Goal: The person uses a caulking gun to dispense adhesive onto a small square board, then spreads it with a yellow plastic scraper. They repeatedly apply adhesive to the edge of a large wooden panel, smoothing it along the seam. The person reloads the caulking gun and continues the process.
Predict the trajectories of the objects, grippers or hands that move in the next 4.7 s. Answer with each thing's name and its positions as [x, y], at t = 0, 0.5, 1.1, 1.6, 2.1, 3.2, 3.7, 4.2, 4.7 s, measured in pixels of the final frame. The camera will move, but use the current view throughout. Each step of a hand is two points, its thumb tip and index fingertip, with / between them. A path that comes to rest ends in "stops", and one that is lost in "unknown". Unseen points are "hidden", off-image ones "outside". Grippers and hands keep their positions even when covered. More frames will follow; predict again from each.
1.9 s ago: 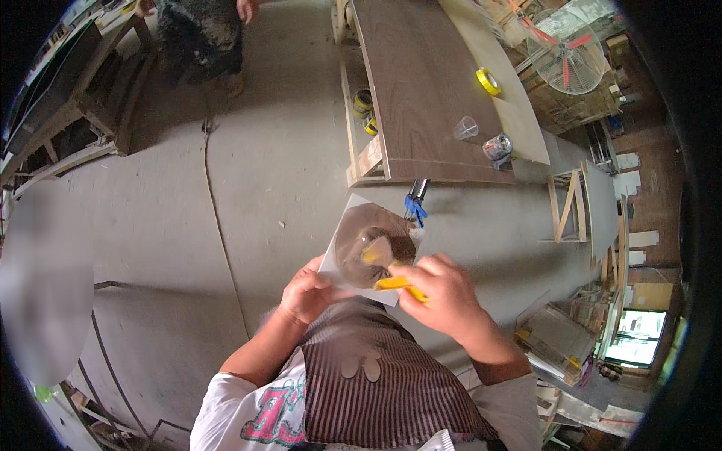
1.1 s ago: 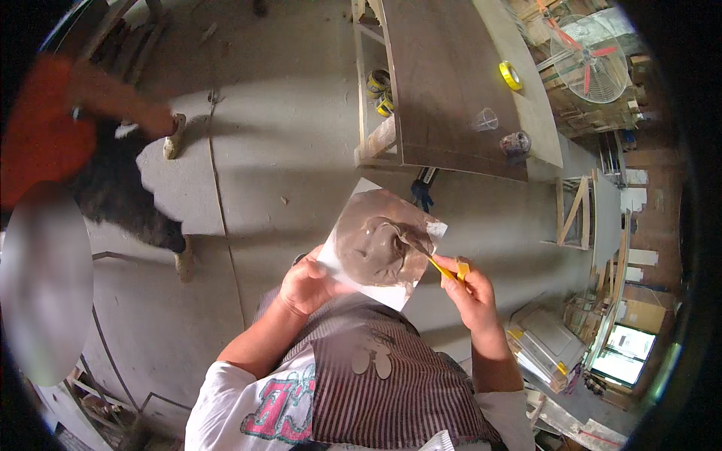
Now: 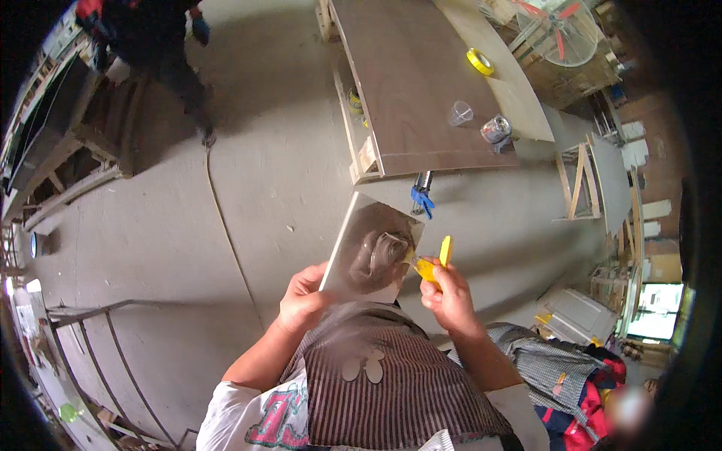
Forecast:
white square mixing board with brown adhesive: [373, 248] [403, 276] [383, 243] [390, 238] [396, 243] [414, 182] [416, 174] [411, 175] [417, 161]
yellow plastic scraper: [420, 266] [417, 246] [415, 241] [440, 249] [442, 261] [444, 169] [442, 158] [441, 159] [443, 146]
slim yellow-orange utility knife: [446, 251] [430, 222] [449, 257] [478, 273] [476, 247] [491, 211] [475, 154] [474, 143] [473, 142]
left hand: [328, 299]/[345, 263] [367, 282]/[384, 264] [330, 256]/[347, 239] [340, 262]/[361, 238] [341, 272]/[364, 245] [396, 223]/[394, 201] [404, 214]/[398, 196] [386, 220]/[387, 210] [393, 206]/[399, 196]
right hand: [439, 266]/[422, 262] [427, 240]/[418, 247] [441, 270]/[434, 254] [462, 270]/[460, 254] [458, 257]/[449, 256] [470, 226]/[470, 229] [473, 171]/[472, 165] [474, 168]/[477, 151] [477, 206]/[475, 202]

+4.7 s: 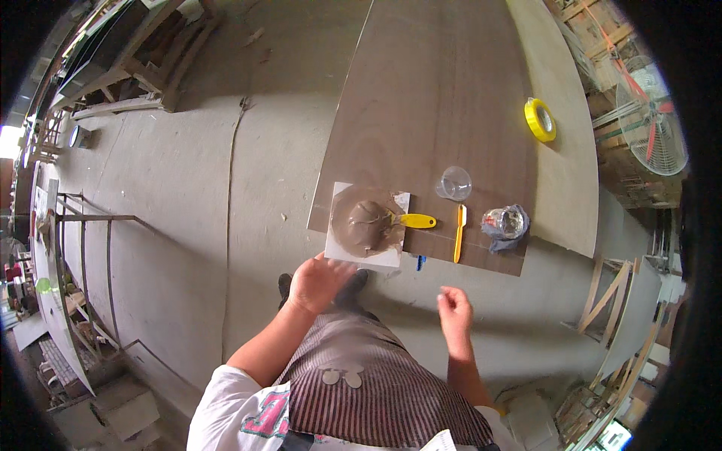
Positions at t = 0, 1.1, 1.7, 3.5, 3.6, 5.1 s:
blue-handled caulking gun: [421, 263] [421, 263] hidden [258, 357] stops
small plastic-wrapped metal can: [503, 223] [503, 223] [503, 223] [438, 257] [430, 261] [386, 273]
left hand: [318, 260]/[335, 252] [352, 377]/[345, 383] [364, 386]/[359, 384] [272, 408]/[276, 382] [272, 408]/[277, 381] [268, 409]/[268, 378]
right hand: [440, 297]/[442, 291] [424, 285]/[426, 286] [417, 253]/[420, 259] [433, 281]/[446, 233] [427, 283]/[438, 234] [400, 274]/[369, 238]

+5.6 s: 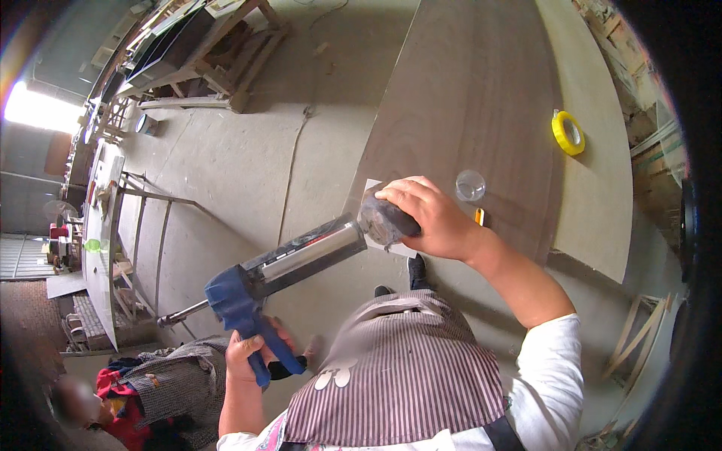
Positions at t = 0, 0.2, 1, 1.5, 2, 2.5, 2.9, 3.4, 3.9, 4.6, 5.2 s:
blue-handled caulking gun: [271, 277] [272, 269] [279, 257] [282, 258] [287, 268] [298, 282] [302, 286] [314, 308] [388, 315] [433, 245] [424, 257]
small plastic-wrapped metal can: [388, 220] [390, 215] [402, 212] [406, 211] [404, 209] [534, 212] [528, 213] stops
left hand: [259, 340]/[272, 325] [256, 331]/[268, 321] [267, 324]/[281, 308] [265, 324]/[275, 320] [274, 332]/[292, 315] [286, 338]/[304, 323] [297, 341]/[309, 326] [308, 358]/[324, 346] [391, 346]/[399, 349] [383, 352]/[387, 351] [364, 301]/[371, 292]
right hand: [401, 236]/[383, 195] [402, 234]/[387, 190] [414, 226]/[399, 183] [416, 228]/[403, 184] [412, 231]/[404, 183] [518, 224]/[533, 205] [521, 235]/[541, 216] [435, 323]/[433, 311] [410, 313]/[410, 307] [441, 240]/[446, 236] [439, 258]/[441, 252]

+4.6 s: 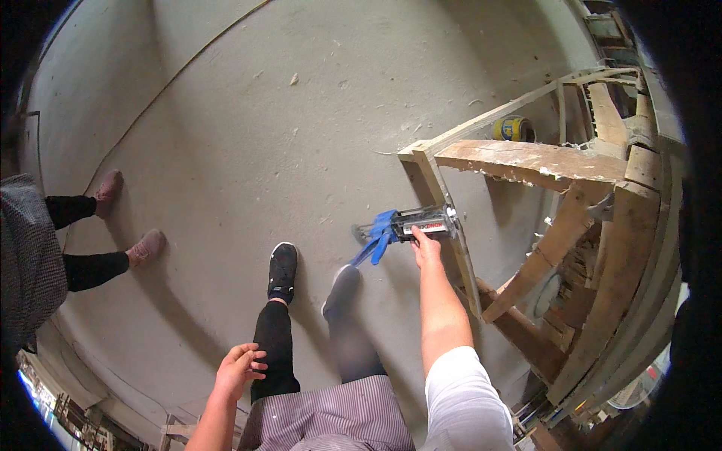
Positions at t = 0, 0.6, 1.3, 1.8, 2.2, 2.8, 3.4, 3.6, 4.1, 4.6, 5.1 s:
blue-handled caulking gun: [404, 228] [400, 248] [400, 248] [400, 248] [400, 248] hidden hidden hidden hidden hidden hidden
left hand: [250, 351]/[254, 347] [308, 349]/[326, 314] [574, 309]/[582, 265] unknown
right hand: [412, 227]/[418, 224] [410, 260]/[413, 249] [603, 343]/[627, 313] unknown

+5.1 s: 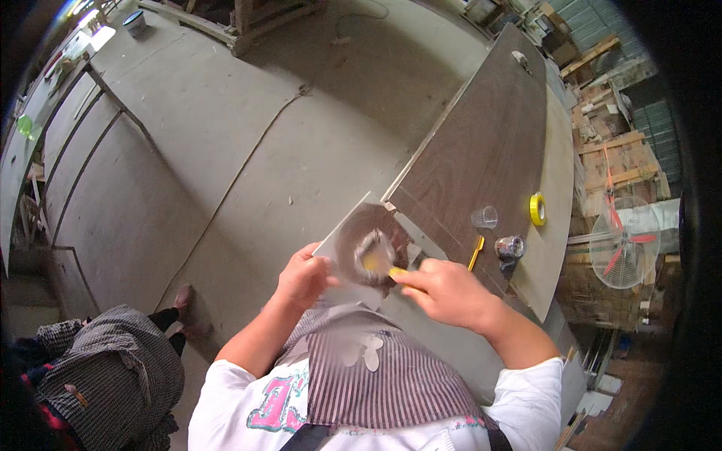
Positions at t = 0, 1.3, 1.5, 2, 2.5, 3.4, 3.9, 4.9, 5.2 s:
white square mixing board with brown adhesive: [369, 250] [369, 255] [371, 260] [363, 245] [370, 248] [381, 267] [377, 249] [367, 249] [362, 252]
yellow plastic scraper: [391, 272] [396, 258] [404, 251] [424, 258] [418, 278] [384, 288] [400, 257] [388, 269] [401, 265]
left hand: [325, 262]/[337, 249] [330, 270]/[341, 252] [331, 271]/[342, 253] [326, 266]/[335, 250] [335, 283]/[341, 258] [358, 277]/[367, 260] [332, 261]/[343, 247] [328, 265]/[339, 248] [326, 263]/[336, 250]
right hand: [418, 280]/[409, 267] [416, 281]/[407, 264] [420, 283]/[415, 267] [442, 275]/[435, 263] [433, 282]/[420, 275] [402, 287]/[399, 284] [424, 280]/[412, 258] [406, 284]/[395, 269] [407, 281]/[400, 265]

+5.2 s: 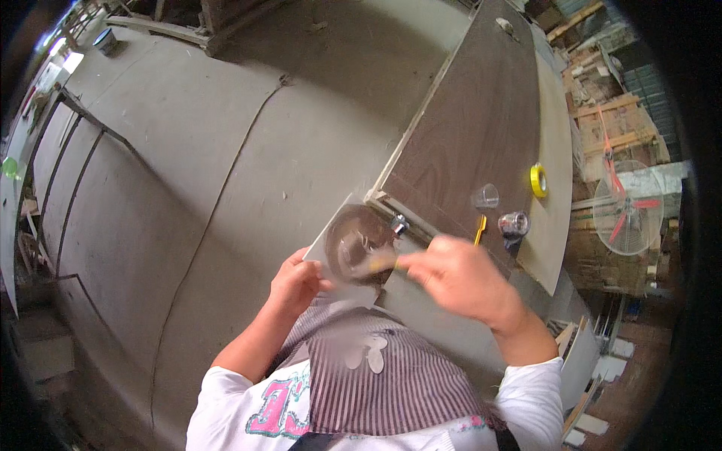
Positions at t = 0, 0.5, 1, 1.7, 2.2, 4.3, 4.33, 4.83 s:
white square mixing board with brown adhesive: [355, 247] [346, 229] [366, 247] [358, 244] [364, 244] [363, 257] [364, 253] [358, 228]
yellow plastic scraper: [395, 262] [411, 271] [415, 258] [409, 246] [402, 234] [380, 269] [383, 267] [411, 252]
left hand: [318, 264]/[328, 248] [310, 263]/[319, 239] [330, 279]/[341, 254] [344, 261]/[351, 251] [315, 257]/[329, 243] [339, 255]/[349, 252] [333, 255]/[344, 251] [303, 244]/[300, 256]
right hand: [403, 278]/[394, 261] [428, 268]/[413, 262] [425, 256]/[412, 251] [390, 289]/[387, 284] [411, 267]/[404, 250] [400, 281]/[393, 278] [406, 277]/[397, 272] [419, 278]/[414, 251]

